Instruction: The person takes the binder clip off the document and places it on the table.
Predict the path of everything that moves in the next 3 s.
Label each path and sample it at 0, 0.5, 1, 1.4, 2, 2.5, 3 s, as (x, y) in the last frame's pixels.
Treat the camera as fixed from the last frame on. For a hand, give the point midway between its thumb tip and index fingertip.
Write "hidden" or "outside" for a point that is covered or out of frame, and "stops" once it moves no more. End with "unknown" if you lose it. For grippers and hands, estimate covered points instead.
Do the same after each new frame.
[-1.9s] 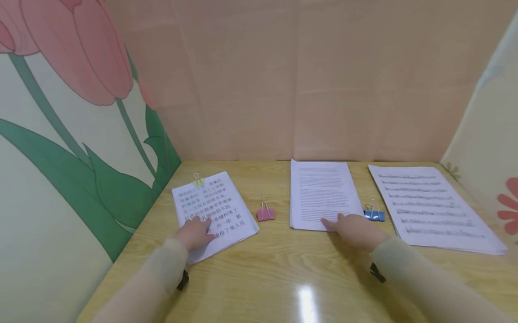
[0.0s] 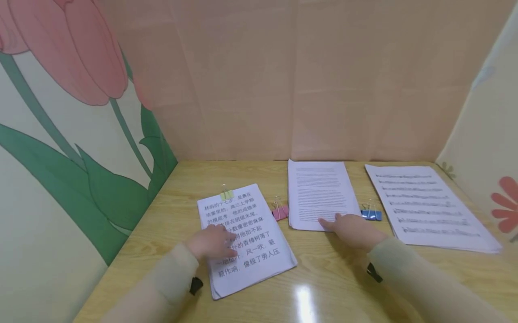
document with large Chinese text: (245, 239) (245, 239) (245, 239) (242, 235) (247, 232) (276, 244) (295, 250)
yellow binder clip: (227, 195) (227, 195) (226, 195) (224, 190) (227, 179) (266, 182) (290, 186)
left hand: (246, 245) (218, 198) (218, 202) (213, 194) (217, 185) (252, 183) (273, 184)

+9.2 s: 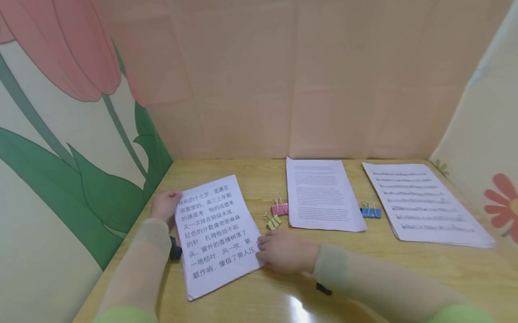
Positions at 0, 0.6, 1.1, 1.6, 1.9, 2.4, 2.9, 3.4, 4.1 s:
document with large Chinese text: (219, 234) (220, 236) (218, 234) (218, 233) (216, 225) (212, 208) (209, 198) stops
left hand: (190, 194) (192, 198) (244, 260) (245, 270) (237, 262) (223, 242) (218, 227) (217, 223) (217, 221)
right hand: (269, 262) (269, 263) (271, 263) (270, 263) (263, 258) (249, 244) (243, 233) (240, 228) (276, 231)

